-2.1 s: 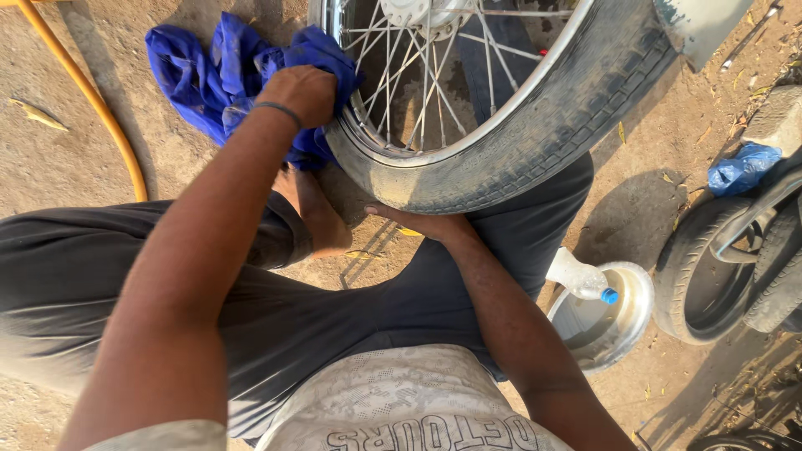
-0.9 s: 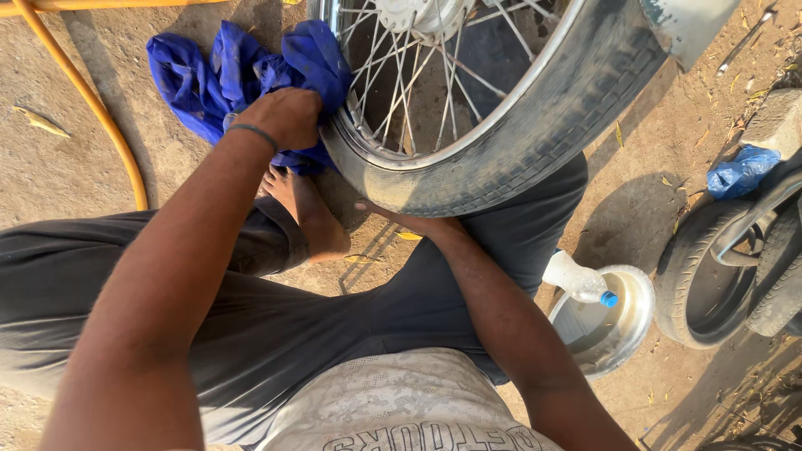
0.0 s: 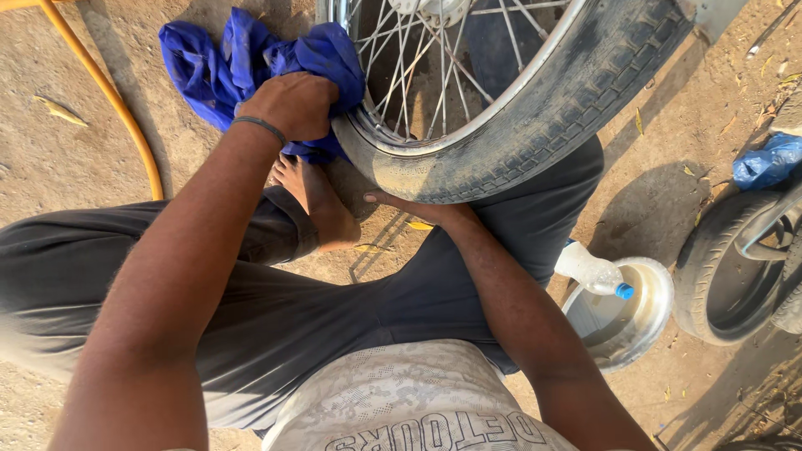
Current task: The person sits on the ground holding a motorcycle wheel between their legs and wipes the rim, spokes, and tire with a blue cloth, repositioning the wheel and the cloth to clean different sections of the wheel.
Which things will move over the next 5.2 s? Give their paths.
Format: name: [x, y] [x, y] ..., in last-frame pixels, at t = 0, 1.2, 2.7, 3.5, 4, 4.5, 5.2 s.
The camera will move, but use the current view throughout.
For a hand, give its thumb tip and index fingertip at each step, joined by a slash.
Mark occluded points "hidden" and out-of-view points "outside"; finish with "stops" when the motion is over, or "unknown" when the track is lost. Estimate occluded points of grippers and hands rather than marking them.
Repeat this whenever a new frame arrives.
blue cloth: [251, 69] [258, 75] [259, 73] [261, 72] [265, 79] [256, 80] [243, 81]
left hand: [317, 113]/[330, 105] [335, 121]/[343, 114] [337, 125]/[340, 123] [330, 136]/[336, 128] [350, 139]/[350, 139] unknown
right hand: [399, 171]/[374, 157] [381, 210]/[397, 173] [385, 213]/[398, 177] [380, 203]/[396, 165] [396, 216]/[404, 186] [393, 227]/[403, 193] [401, 230]/[409, 192]

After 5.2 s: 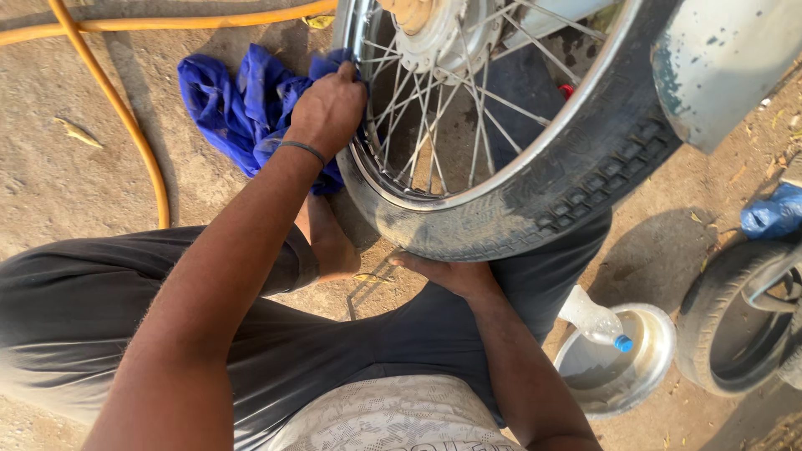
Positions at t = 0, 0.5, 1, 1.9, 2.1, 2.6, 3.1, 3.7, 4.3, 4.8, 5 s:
blue cloth: [257, 110] [256, 111] [248, 102] [264, 111] [263, 111] [262, 117] [267, 128] [273, 125] [271, 120] [255, 105] [264, 121]
spoked motorcycle wheel: [489, 115] [493, 120] [496, 121] [495, 89] [486, 101] [489, 96] [486, 100] [481, 91] [499, 102] [501, 90] [494, 90]
left hand: [349, 97]/[357, 94] [341, 100]/[348, 65] [356, 43]/[359, 9] [368, 114]/[369, 89] [369, 121]/[368, 102] [370, 149]/[371, 147] [376, 188]/[386, 167] [357, 211]/[366, 189] [538, 258]/[520, 154] [308, 138]/[299, 125] [381, 165]/[350, 170]
right hand: [399, 266]/[410, 228] [409, 278]/[423, 236] [467, 241]/[499, 205] [354, 241]/[392, 214] [463, 229]/[481, 193] [354, 236]/[372, 217] [364, 238]/[377, 218] [431, 198]/[431, 161] [361, 135]/[347, 98] [392, 158]/[377, 117] [429, 172]/[413, 133]

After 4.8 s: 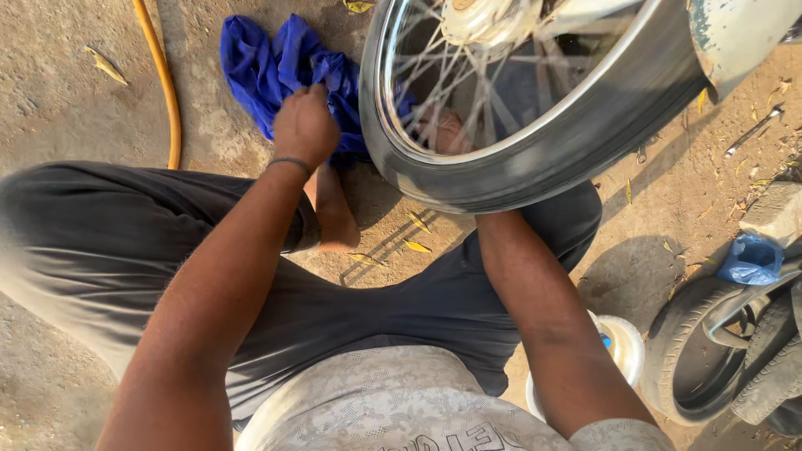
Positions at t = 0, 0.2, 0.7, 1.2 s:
blue cloth: [291, 69] [296, 84] [281, 79] [302, 85]
spoked motorcycle wheel: [516, 90] [512, 87] [528, 104] [520, 117]
left hand: [331, 112]/[324, 100] [401, 140]/[368, 146] [358, 48]/[322, 40] [385, 146]/[358, 121]
right hand: [409, 139]/[400, 102] [443, 155]/[431, 120] [427, 172]/[416, 141] [504, 180]/[488, 154]

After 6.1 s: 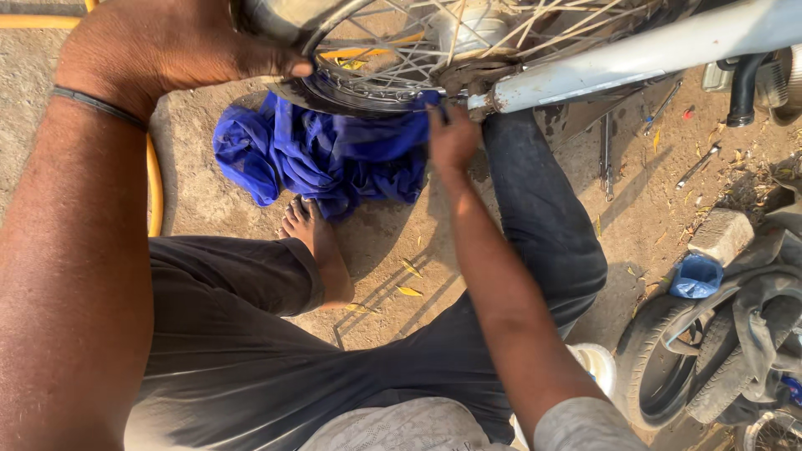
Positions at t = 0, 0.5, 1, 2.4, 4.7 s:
blue cloth: [320, 150] [306, 147] [300, 146] [301, 150] [315, 142]
spoked motorcycle wheel: [432, 44] [444, 41] [444, 39] [455, 32] [447, 41]
left hand: [300, 72]/[278, 2] [308, 65]/[281, 10] [303, 53]/outside [330, 96]/outside [329, 75]/outside
right hand: [425, 93]/[442, 90] [354, 101]/[364, 98] [317, 89]/[322, 83] [339, 100]/[354, 89] [337, 138]/[373, 79]

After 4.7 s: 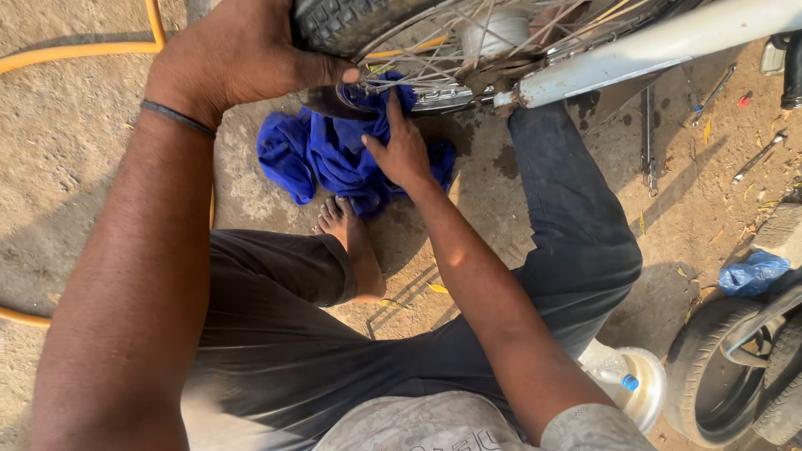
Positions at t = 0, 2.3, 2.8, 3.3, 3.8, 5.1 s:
spoked motorcycle wheel: [466, 45] [477, 30] [482, 28] [484, 26] outside [458, 50]
left hand: [348, 84]/outside [352, 78]/outside [377, 60]/outside [375, 61]/outside [378, 54]/outside unknown
right hand: [362, 146]/[396, 87] [394, 149]/[425, 94] [402, 142]/[431, 97] [406, 144]/[427, 101] [416, 121]/[437, 92] [389, 144]/[409, 117]

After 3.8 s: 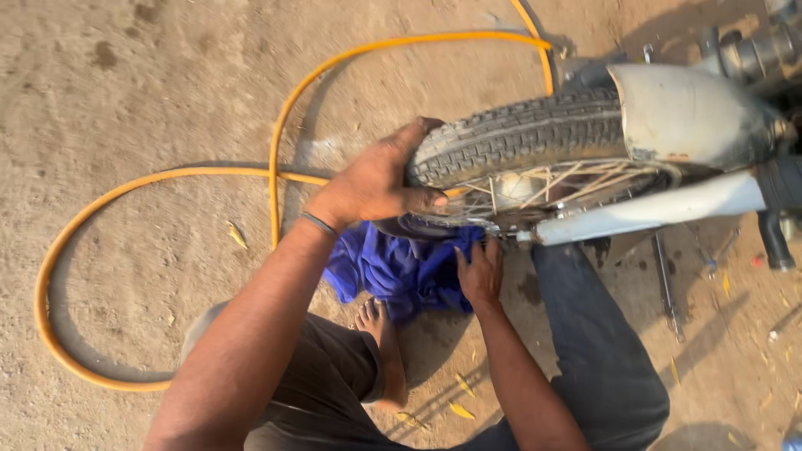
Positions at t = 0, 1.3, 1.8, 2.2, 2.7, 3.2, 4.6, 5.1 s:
blue cloth: [399, 266] [392, 267] [392, 270] [402, 270] [391, 252] [384, 265] [382, 241] [384, 262]
spoked motorcycle wheel: [526, 165] [494, 200] [498, 200] [492, 204] [481, 200] [475, 204] [482, 197] [467, 197]
right hand: [455, 249]/[475, 228] [430, 265]/[449, 245] [430, 261]/[447, 244] [504, 240]/[534, 232] [401, 233]/[414, 227] [417, 251]/[424, 242] [402, 230]/[412, 227] [428, 238]/[439, 231]

